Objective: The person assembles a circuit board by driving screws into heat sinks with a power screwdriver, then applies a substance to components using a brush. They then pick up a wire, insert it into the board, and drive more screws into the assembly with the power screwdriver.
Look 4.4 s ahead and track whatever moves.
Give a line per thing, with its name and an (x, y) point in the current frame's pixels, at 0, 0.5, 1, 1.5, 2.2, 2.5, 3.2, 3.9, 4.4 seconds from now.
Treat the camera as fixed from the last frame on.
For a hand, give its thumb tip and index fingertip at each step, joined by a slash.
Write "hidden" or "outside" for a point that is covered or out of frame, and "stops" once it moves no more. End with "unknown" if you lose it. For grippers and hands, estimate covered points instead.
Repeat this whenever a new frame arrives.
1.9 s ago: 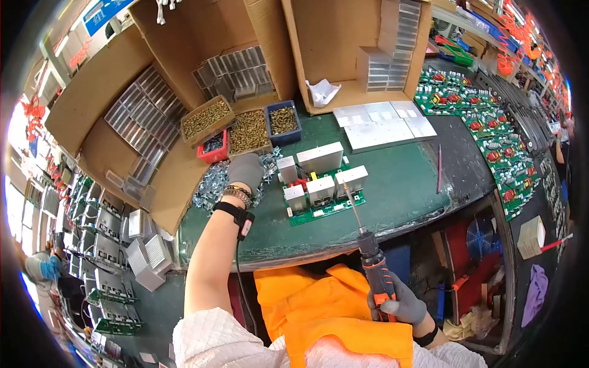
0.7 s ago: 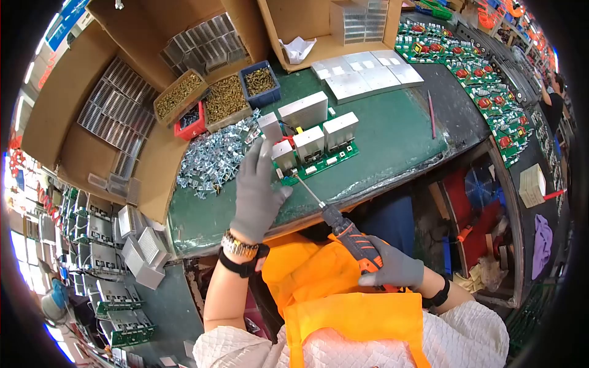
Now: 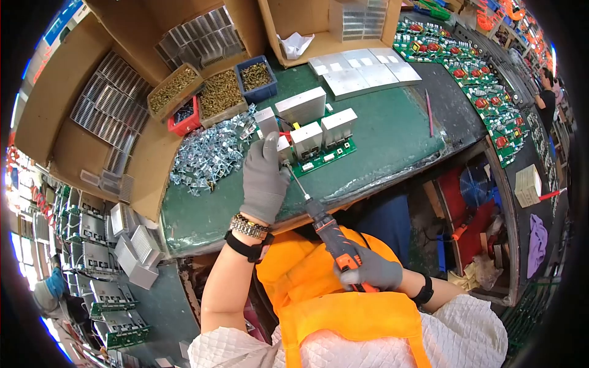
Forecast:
orange and black power screwdriver: (335, 241) (327, 241) (363, 234) (372, 212) (364, 218) (341, 236) (341, 250) (342, 245) (345, 244)
small brass screw: hidden hidden hidden hidden hidden (261, 182) (260, 210) (266, 189) (268, 187)
left hand: (281, 167)/(276, 135) (281, 166)/(276, 134) (244, 87)/(247, 81) (255, 70)/(254, 75) (277, 123)/(284, 118) (254, 182)/(261, 181) (251, 203)/(258, 205) (190, 191)/(189, 187) (198, 194)/(194, 188)
right hand: (340, 279)/(335, 257) (330, 280)/(321, 259) (373, 278)/(356, 243) (381, 260)/(369, 224) (374, 270)/(360, 222) (360, 283)/(343, 238) (361, 291)/(346, 254) stops

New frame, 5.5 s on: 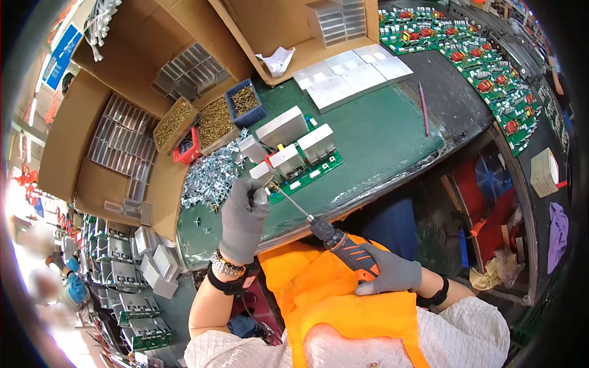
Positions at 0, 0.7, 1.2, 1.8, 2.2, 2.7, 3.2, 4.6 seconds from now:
orange and black power screwdriver: (348, 249) (383, 239) (380, 238) (376, 226) (375, 223) (376, 221) (382, 228) (383, 239)
green circuit board with heat sinks: (290, 158) (290, 158) (290, 158) (296, 149) (294, 148) (296, 148) (293, 152) (293, 152)
small brass screw: (278, 189) (328, 167) (327, 167) (331, 158) (330, 155) (333, 155) hidden hidden
left hand: (263, 192)/(260, 189) (320, 169)/(317, 166) (322, 175)/(319, 171) (319, 159)/(320, 151) (319, 158)/(320, 150) (319, 158)/(318, 148) (272, 102)/(267, 94) (251, 113)/(249, 107)
right hand: (357, 294)/(352, 255) (389, 282)/(385, 242) (386, 279)/(382, 241) (378, 262)/(375, 236) (377, 257)/(373, 229) (381, 252)/(374, 232) (389, 270)/(384, 241) (384, 276)/(380, 250)

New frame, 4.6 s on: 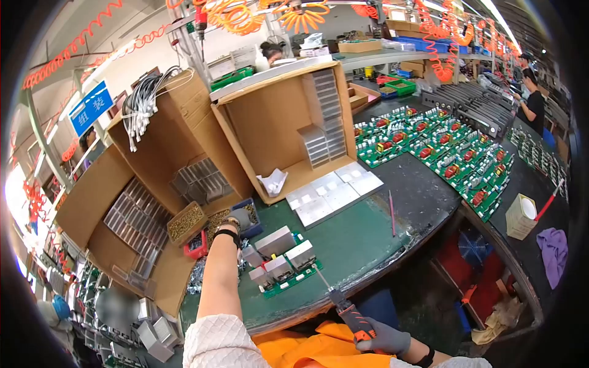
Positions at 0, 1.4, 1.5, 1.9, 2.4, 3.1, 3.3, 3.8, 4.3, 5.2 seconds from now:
orange and black power screwdriver: (353, 319) (330, 325) (333, 326) (335, 328) (353, 318) (349, 315) (345, 314) (342, 316) (339, 320) (348, 316)
small brass screw: hidden (279, 276) (281, 278) (287, 283) (307, 270) (307, 270) (306, 269) (306, 269) (305, 267) (313, 264)
left hand: (252, 225)/(250, 219) (271, 267)/(278, 273) (276, 269)/(281, 275) (281, 274)/(286, 277) (294, 276)/(288, 247) (299, 272)/(288, 252) (298, 273)/(289, 248) (298, 267)/(293, 251) (294, 264)/(293, 250) (308, 268)/(295, 248)
right hand: (356, 346)/(353, 329) (341, 355)/(333, 328) (342, 356)/(334, 328) (343, 356)/(336, 330) (351, 344)/(354, 319) (348, 341)/(354, 318) (345, 338)/(348, 321) (341, 339)/(342, 322) (337, 341)/(338, 323) (346, 336)/(347, 319)

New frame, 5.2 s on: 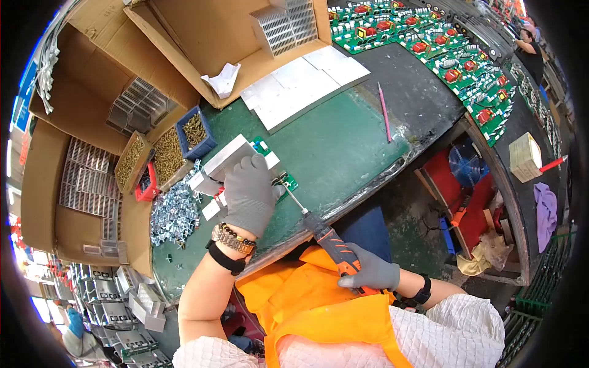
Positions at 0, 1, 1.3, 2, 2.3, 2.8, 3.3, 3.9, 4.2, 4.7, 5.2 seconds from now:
orange and black power screwdriver: (337, 248) (334, 251) (342, 259) (316, 180) (278, 157) (168, 158) stops
green circuit board with heat sinks: (244, 178) (242, 178) (242, 182) (229, 215) (219, 214) (221, 199) stops
white wire with yellow tip: hidden hidden hidden hidden hidden hidden hidden hidden (204, 251) (197, 258) (241, 218)
left hand: (279, 191)/(258, 166) (277, 189)/(259, 167) (264, 177)/(254, 164) (202, 240)/(208, 226) (205, 247)/(201, 227) (209, 279)/(218, 269) (199, 299)/(201, 293) (113, 291)/(125, 250) (138, 248)/(161, 230) (101, 232)/(112, 228) (266, 246)/(277, 248)
right hand: (339, 285)/(336, 256) (346, 282)/(327, 263) (351, 294)/(336, 272) (334, 206)/(330, 168) (303, 174)/(297, 142) (163, 34)/(167, 31) (50, 68)/(60, 56) (60, 210)/(51, 205) (243, 265)/(248, 254) (326, 266)/(323, 257) (213, 242)/(183, 203)

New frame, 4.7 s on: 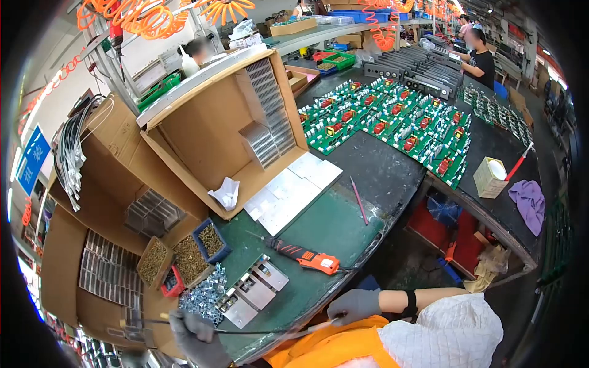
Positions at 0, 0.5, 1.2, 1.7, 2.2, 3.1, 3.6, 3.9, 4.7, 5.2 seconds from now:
white wire with yellow tip: (244, 332) (277, 300) (266, 304) (269, 303) (254, 295) (259, 300) (265, 301) (269, 303) (276, 302) (323, 267)
left hand: (171, 320)/(182, 317) (294, 314)/(300, 315) (275, 306)/(287, 306) (271, 307)/(278, 297) (253, 298)/(261, 297) (256, 303)/(265, 303) (265, 305)/(273, 304) (267, 305)/(276, 306) (265, 315)/(270, 312) (319, 271)/(320, 270)
right hand: (338, 324)/(334, 319) (267, 315)/(245, 297) (272, 301)/(261, 300) (271, 302)/(265, 295) (269, 304)/(263, 292) (270, 304)/(268, 295) (269, 300)/(269, 294) (272, 305)/(281, 294) (280, 282)/(285, 280) (326, 260)/(332, 252)

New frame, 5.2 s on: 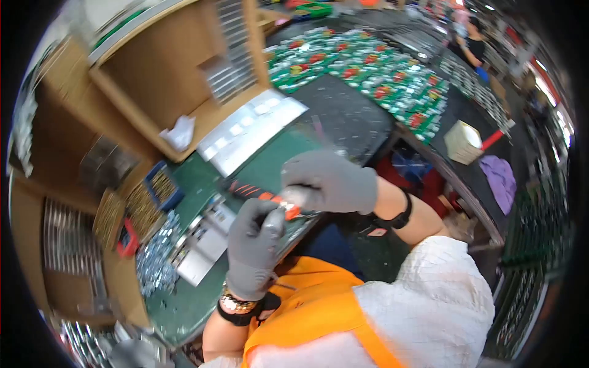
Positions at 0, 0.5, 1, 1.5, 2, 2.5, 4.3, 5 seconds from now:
white wire with yellow tip: (283, 207) (402, 167) (408, 168) (408, 171) (408, 178) (410, 179) hidden (154, 259)
red-handled brush: (494, 137) (494, 137) (498, 134) (486, 147) (484, 145) (482, 142) (505, 131) (494, 153)
left hand: (278, 213)/(280, 212) (399, 170)/(393, 176) (406, 169)/(404, 175) (404, 174)/(403, 177) (405, 181)/(404, 183) (407, 178)/(403, 183) (78, 303)/(81, 297) (122, 214)/(125, 214)
right hand: (287, 199)/(295, 189) (420, 161)/(410, 159) (484, 143)/(485, 134) (488, 143)/(471, 144) (452, 148)/(449, 163) (455, 146)/(450, 160) (503, 124)/(503, 122) (325, 183)/(312, 179)

